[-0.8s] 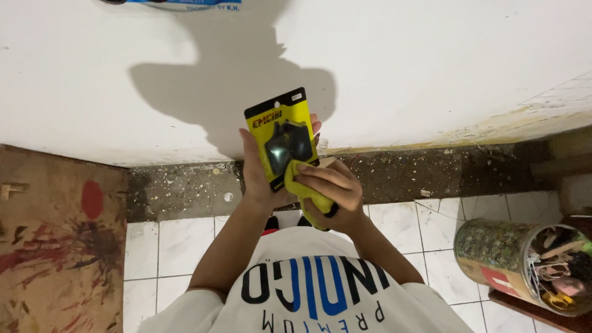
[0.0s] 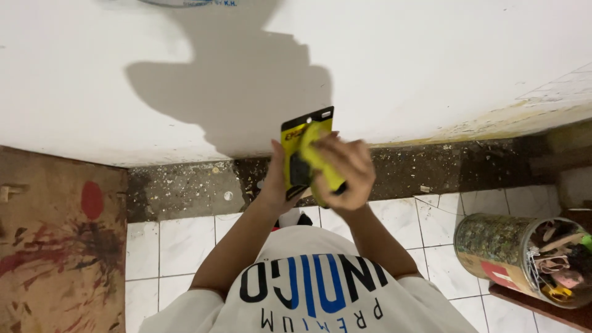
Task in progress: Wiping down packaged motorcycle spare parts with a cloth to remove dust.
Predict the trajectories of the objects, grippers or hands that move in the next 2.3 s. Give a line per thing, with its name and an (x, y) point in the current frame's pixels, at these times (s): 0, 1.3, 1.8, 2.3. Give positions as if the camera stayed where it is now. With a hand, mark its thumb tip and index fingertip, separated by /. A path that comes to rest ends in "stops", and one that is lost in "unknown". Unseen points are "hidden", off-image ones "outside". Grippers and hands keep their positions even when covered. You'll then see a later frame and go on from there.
yellow and black brake pad package: (306, 148) (299, 151) (297, 149) (290, 147)
yellow cloth: (323, 165) (322, 170) (313, 179) (302, 198)
left hand: (267, 144)/(312, 132) (262, 131)/(315, 127) (250, 139)/(313, 124) (259, 131)/(303, 124)
right hand: (318, 166)/(312, 151) (314, 173)/(310, 156) (306, 182)/(302, 166) (300, 202)/(295, 186)

